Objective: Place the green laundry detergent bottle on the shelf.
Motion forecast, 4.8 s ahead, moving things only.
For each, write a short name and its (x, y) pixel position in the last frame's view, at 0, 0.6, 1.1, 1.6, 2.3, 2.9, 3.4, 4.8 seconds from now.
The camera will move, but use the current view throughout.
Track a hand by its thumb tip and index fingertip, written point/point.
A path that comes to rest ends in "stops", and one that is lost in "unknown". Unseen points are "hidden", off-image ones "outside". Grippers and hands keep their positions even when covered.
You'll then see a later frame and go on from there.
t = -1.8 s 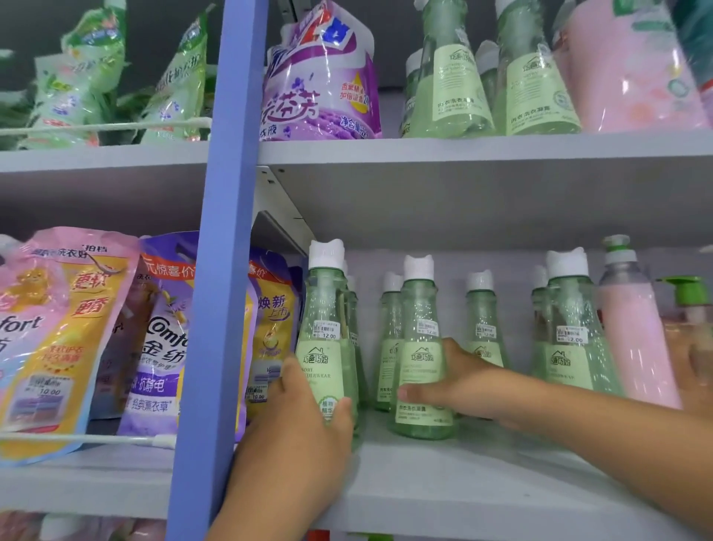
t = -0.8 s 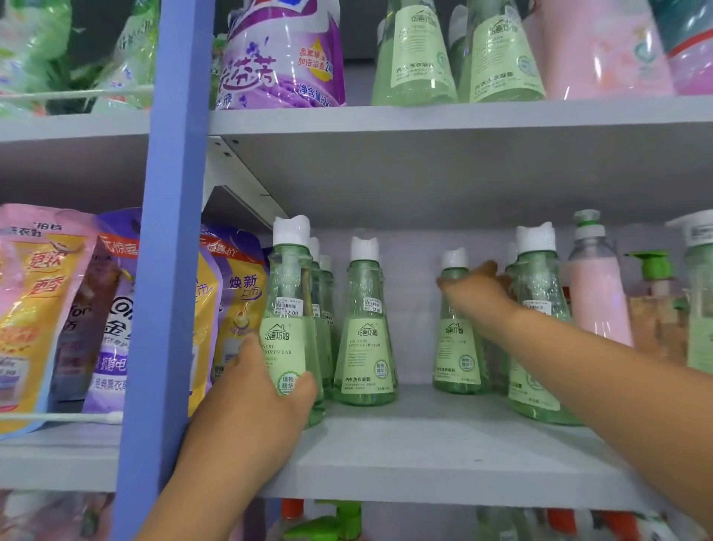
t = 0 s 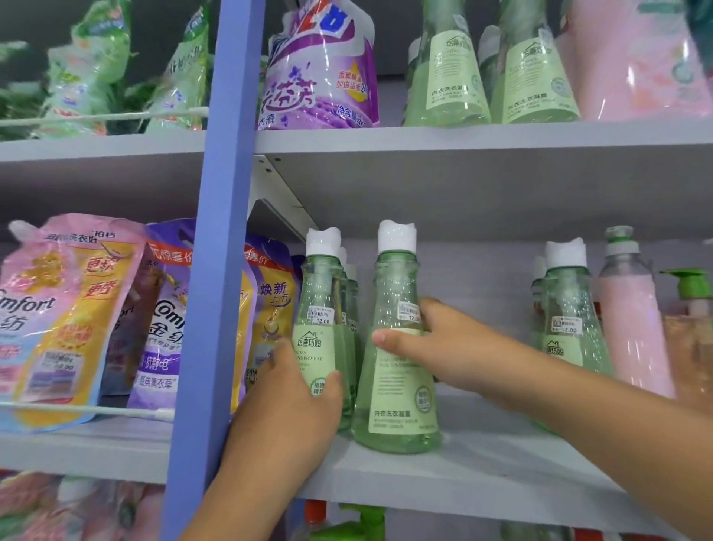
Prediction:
green detergent bottle: (322, 332) (316, 334) (399, 327) stops
green detergent bottle: (397, 346) (387, 341) (383, 335) stops
green detergent bottle: (572, 329) (572, 329) (572, 329) (515, 349) (445, 356) (458, 354) (486, 356) (455, 329)
green detergent bottle: (539, 312) (539, 312) (539, 312) (539, 312) (531, 343) (447, 340) (458, 336) (473, 327)
left hand: (336, 363)/(310, 344) (329, 366)/(298, 341) (451, 355)/(457, 329) (578, 403)/(531, 321) (481, 423)/(435, 321) (519, 462)/(429, 314) (542, 425)/(464, 315) (456, 315)/(428, 256)
right hand: (371, 329)/(378, 323) (360, 328)/(381, 315) (573, 297)/(608, 295) (516, 358)/(494, 373) (523, 317)/(531, 310) (432, 323)/(454, 307) (462, 288)/(481, 300) outside

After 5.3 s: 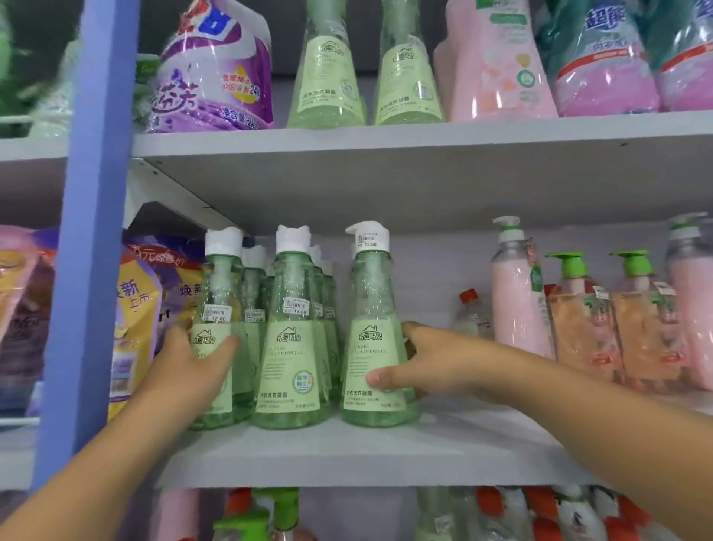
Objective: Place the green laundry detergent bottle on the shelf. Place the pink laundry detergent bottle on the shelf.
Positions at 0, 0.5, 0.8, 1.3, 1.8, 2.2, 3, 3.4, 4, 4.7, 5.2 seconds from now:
green detergent bottle: (219, 332) (216, 332) (217, 332) (272, 333) hidden hidden hidden hidden hidden hidden hidden
pink detergent pump bottle: (519, 307) (519, 307) (519, 307) (519, 307) (513, 322) (514, 321) (554, 320) outside hidden outside outside
pink detergent pump bottle: (694, 301) (694, 301) (694, 301) (694, 301) outside outside outside hidden hidden outside outside
left hand: (239, 333)/(205, 321) (242, 338)/(216, 327) (243, 344)/(214, 334) (510, 305)/(473, 261) (545, 328)/(509, 317) (539, 326)/(503, 310) (599, 327)/(532, 302) outside/(309, 523) unknown
right hand: (367, 382)/(367, 348) (354, 374)/(360, 338) (353, 374)/(362, 343) (571, 276)/(580, 257) (677, 294)/outside (683, 308)/(706, 291) outside unknown

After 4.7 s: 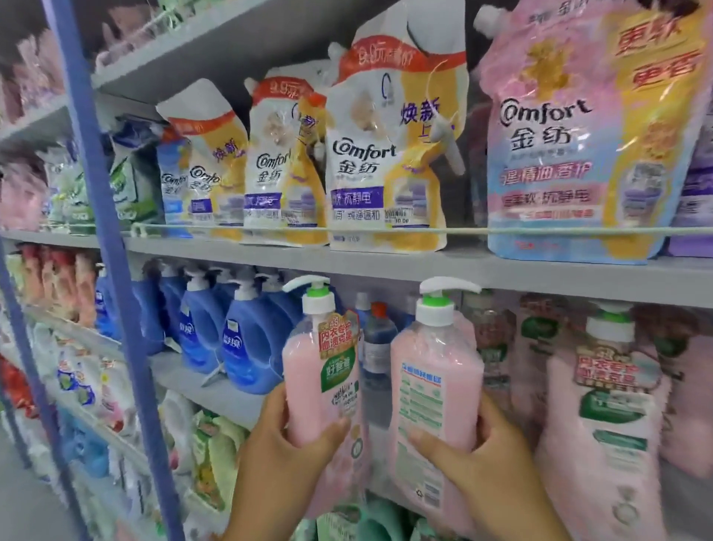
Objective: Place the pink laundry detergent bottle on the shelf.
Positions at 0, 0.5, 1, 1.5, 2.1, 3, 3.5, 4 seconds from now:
pink detergent pump bottle: (324, 402) (315, 347) stops
pink detergent pump bottle: (435, 411) (368, 356) (364, 348) stops
pink detergent pump bottle: (473, 384) (473, 384) (473, 384) (447, 373) (407, 365) stops
pink detergent pump bottle: (607, 435) (607, 435) (607, 435) (579, 429) (477, 387) (470, 383) stops
pink detergent pump bottle: hidden hidden hidden hidden (594, 382) (592, 432) (592, 428) (629, 423)
left hand: (353, 428)/(316, 384) (329, 368)/(307, 334) (383, 374)/(378, 353) (463, 393)/(427, 352) (494, 424)/(468, 366) (615, 479)/(560, 401) (607, 479)/(572, 398) (632, 460)/(603, 394)
right hand: (406, 447)/(430, 396) (346, 365)/(385, 351) (503, 409)/(510, 398) (561, 485)/(610, 424) (560, 390)/(571, 382) (658, 355)/(694, 362) (668, 372)/(681, 362) outside

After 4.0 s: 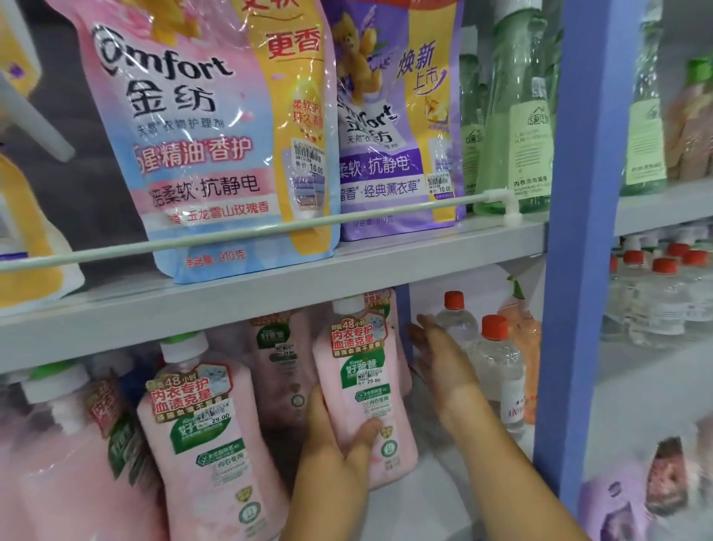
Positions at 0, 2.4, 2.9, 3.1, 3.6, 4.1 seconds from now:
pink detergent pump bottle: (78, 469) (78, 469) (78, 469) (78, 469) (78, 469) (97, 503)
pink detergent pump bottle: (209, 452) (209, 452) (209, 452) (209, 452) (209, 452) (239, 427)
pink detergent pump bottle: (363, 390) hidden hidden hidden (419, 373) (419, 373)

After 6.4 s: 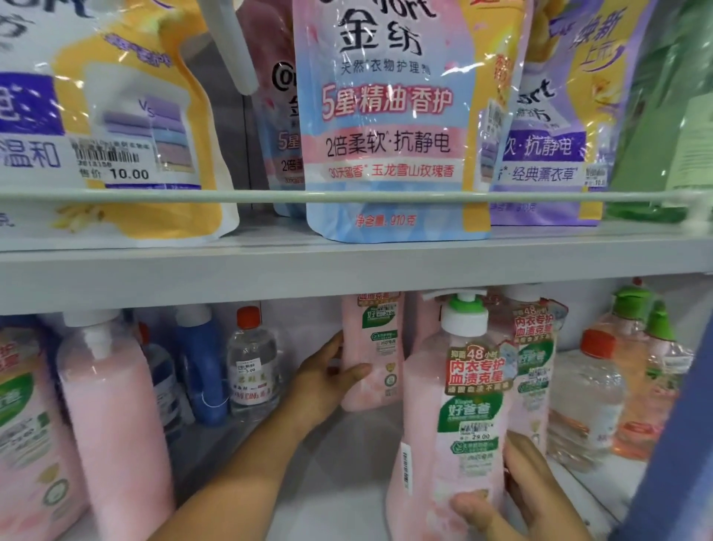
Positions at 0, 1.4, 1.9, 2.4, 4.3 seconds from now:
pink detergent pump bottle: (28, 435) (28, 435) (28, 435) (28, 435) outside
pink detergent pump bottle: (115, 429) (115, 429) (115, 429) (179, 436) (410, 392)
pink detergent pump bottle: (455, 429) (390, 365) (384, 362) stops
pink detergent pump bottle: (373, 346) (354, 345) stops
pink detergent pump bottle: (529, 368) (513, 381) (525, 384) (509, 381) hidden
left hand: (367, 366)/(361, 333) (399, 417)/(381, 380) (231, 421)/(180, 391) (193, 470)/(150, 431) (3, 511)/outside
right hand: (430, 507)/(461, 401) (470, 458)/(545, 381) (461, 471)/(541, 387) (459, 474)/(532, 390) outside/(221, 465)

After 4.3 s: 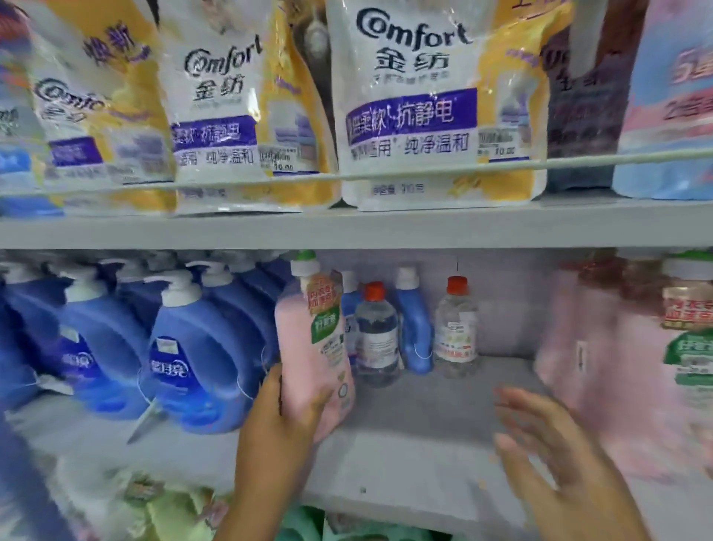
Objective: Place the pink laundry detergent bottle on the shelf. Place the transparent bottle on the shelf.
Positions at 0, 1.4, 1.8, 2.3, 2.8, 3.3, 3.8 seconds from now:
pink detergent pump bottle: (315, 351) (523, 351) (523, 351) (523, 351) (523, 351) (523, 351) (530, 356)
transparent bottle with red cap: (377, 335) (377, 335) (372, 338) (318, 368) (391, 396) (407, 376) (407, 376)
transparent bottle with red cap: (456, 327) (456, 327) (457, 309) (455, 333) (564, 452) outside outside
left hand: (328, 389)/(298, 359) (412, 359)/(390, 337) (388, 352)/(370, 315) (330, 403)/(292, 316) (399, 426)/(380, 354) (518, 367)/(500, 327) (544, 348)/(514, 353)
right hand: (481, 441)/(495, 388) (510, 421)/(511, 393) (415, 282)/(467, 272) (420, 313)/(451, 313) (517, 396)/(554, 366) outside outside

